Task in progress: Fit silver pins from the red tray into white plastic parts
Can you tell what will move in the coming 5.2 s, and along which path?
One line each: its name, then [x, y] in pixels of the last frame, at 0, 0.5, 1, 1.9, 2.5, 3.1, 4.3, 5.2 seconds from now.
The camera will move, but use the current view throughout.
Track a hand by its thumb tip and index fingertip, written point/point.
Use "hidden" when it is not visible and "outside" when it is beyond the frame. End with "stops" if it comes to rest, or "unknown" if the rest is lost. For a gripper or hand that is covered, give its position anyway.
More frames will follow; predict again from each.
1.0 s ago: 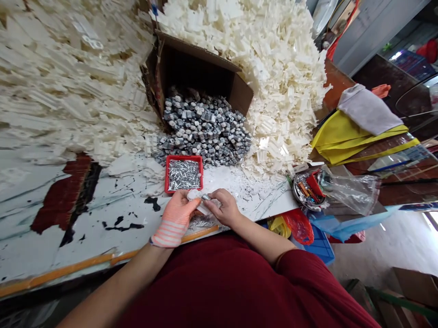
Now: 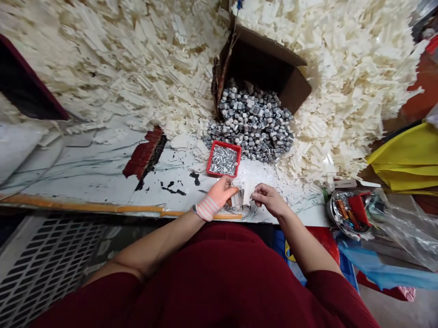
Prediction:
white plastic part: [236, 195] [231, 195] [235, 194] [227, 194] [226, 193] [205, 186] [134, 245] hidden
white plastic cover piece: [247, 194] [236, 198] [237, 191] [230, 193] [228, 191] [207, 184] [135, 244] hidden
left hand: [240, 188]/[235, 185] [235, 194]/[234, 186] [240, 197]/[237, 190] [227, 201]/[231, 188] [228, 198]/[229, 188] [205, 191]/[200, 181] [158, 206]/[165, 197] [174, 162]/[171, 158]
right hand: [252, 196]/[255, 195] [237, 199]/[244, 199] [237, 190]/[241, 196] [229, 197]/[233, 195] [228, 196]/[230, 198] [204, 204]/[211, 188] [210, 190]/[210, 187] [227, 156]/[227, 159]

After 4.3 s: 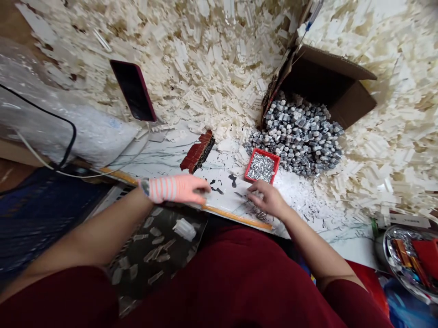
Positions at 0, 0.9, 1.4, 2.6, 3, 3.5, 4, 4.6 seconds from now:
white plastic part: hidden [216, 164] [255, 179] [253, 192] [253, 190] [254, 190] [257, 195] [258, 200]
left hand: [205, 201]/[210, 194] [220, 164]/[218, 160] [259, 173]/[256, 171] [256, 186]/[250, 181] [253, 184]/[249, 180] [256, 183]/[251, 180] [260, 187]/[253, 185] [260, 193]/[255, 190]
right hand: [248, 195]/[248, 192] [265, 164]/[264, 167] [265, 168]/[261, 168] [257, 180]/[256, 181] [265, 169]/[269, 173] [261, 179]/[259, 181] [259, 183]/[261, 186] [281, 191]/[283, 192]

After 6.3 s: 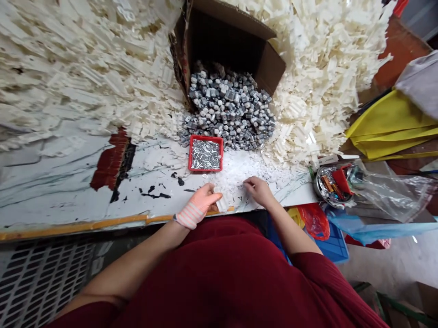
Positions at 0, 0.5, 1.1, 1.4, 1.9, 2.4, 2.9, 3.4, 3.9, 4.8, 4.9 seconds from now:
white plastic part: [221, 201] [230, 202] [230, 201] [230, 200] [231, 197] [226, 196] [225, 201] [215, 188] [210, 170] [221, 186] [221, 189]
small grey metal block: hidden hidden hidden hidden hidden hidden hidden [254, 107] [218, 172] [226, 184] [226, 185]
white plastic cover piece: hidden hidden hidden hidden hidden hidden hidden hidden hidden [270, 141] [254, 165]
left hand: [225, 195]/[218, 193] [232, 196]/[227, 193] [234, 194]/[227, 193] [232, 196]/[223, 194] [236, 192]/[233, 189] [229, 189]/[230, 186] [228, 192]/[226, 187] [220, 181]/[218, 178] [217, 172]/[209, 170] [225, 179]/[224, 176] [225, 180]/[224, 178]
right hand: [245, 185]/[243, 186] [248, 185]/[247, 187] [231, 187]/[233, 189] [229, 188]/[230, 190] [257, 180]/[255, 181] [227, 186]/[228, 189] [240, 146]/[242, 144] [251, 99]/[250, 98] [219, 175]/[215, 177] [275, 143]/[276, 135] [258, 156]/[259, 145]

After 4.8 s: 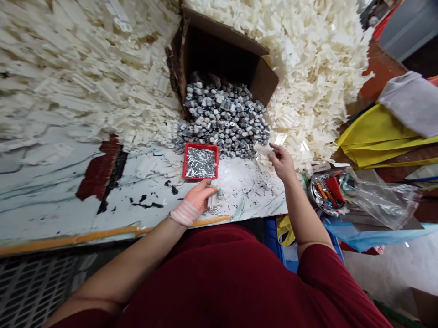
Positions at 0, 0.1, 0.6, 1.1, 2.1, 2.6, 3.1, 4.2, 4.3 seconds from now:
white plastic part: [215, 195] [215, 198] [212, 201] [210, 200] [209, 194] [203, 195] [200, 199] [197, 198] [195, 201]
white plastic cover piece: [264, 149] [248, 173] [218, 201] [214, 201] [212, 191] [205, 193] [200, 197] [196, 195] [193, 197]
left hand: [219, 188]/[219, 185] [219, 189]/[218, 186] [218, 198]/[218, 194] [218, 199]/[219, 195] [214, 197]/[212, 186] [209, 200]/[202, 188] [197, 207]/[195, 192] [201, 205]/[196, 194] [203, 206]/[197, 196]
right hand: [270, 152]/[270, 144] [253, 165]/[254, 154] [218, 195]/[222, 188] [216, 196]/[220, 190] [215, 184]/[223, 184] [205, 208]/[217, 203] [201, 215]/[214, 206] [191, 221]/[194, 201] [188, 219]/[189, 203]

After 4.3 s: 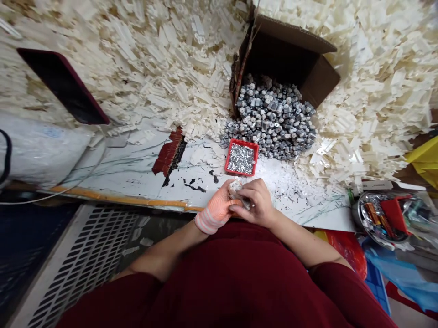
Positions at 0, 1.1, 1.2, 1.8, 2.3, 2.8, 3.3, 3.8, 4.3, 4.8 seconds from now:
white plastic part: hidden hidden [204, 173] [240, 182] [241, 188] [241, 191] [243, 195] [238, 194] [238, 191] [244, 196]
right hand: [231, 207]/[234, 193] [243, 155]/[245, 156] [242, 154]/[246, 156] [246, 171]/[249, 167] [248, 175]/[246, 175] [246, 180]/[245, 179] [246, 184]/[246, 180] [252, 161]/[252, 162] [254, 161]/[254, 162] [246, 185]/[247, 187]

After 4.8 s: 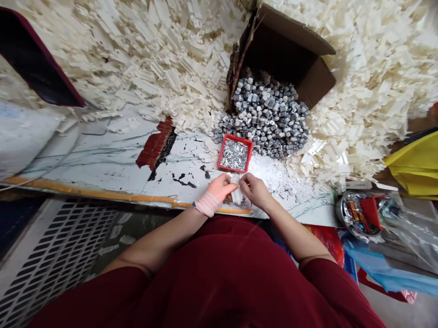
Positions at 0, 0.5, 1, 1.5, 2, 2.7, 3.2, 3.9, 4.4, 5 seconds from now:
white plastic part: [237, 193] [238, 193] [242, 191] [244, 186] [244, 188] [241, 188] [231, 186] [228, 174] [239, 182] [243, 186]
small grey metal block: hidden hidden hidden hidden hidden hidden [249, 128] [235, 175] [245, 182] hidden
white plastic cover piece: hidden hidden hidden hidden hidden hidden hidden hidden [320, 129] [264, 188]
left hand: [240, 185]/[232, 183] [243, 187]/[235, 185] [246, 185]/[237, 183] [246, 188]/[238, 186] [247, 185]/[246, 182] [242, 190]/[243, 184] [234, 184]/[235, 179] [237, 177]/[230, 172] [244, 182]/[240, 177] [248, 179]/[245, 176]
right hand: [240, 183]/[240, 184] [269, 165]/[268, 165] [246, 178]/[247, 180] [246, 179]/[247, 182] [266, 170]/[266, 171] [244, 177]/[248, 177] [246, 129]/[245, 127] [236, 178]/[233, 178] [319, 128]/[322, 126] [267, 177]/[265, 173]

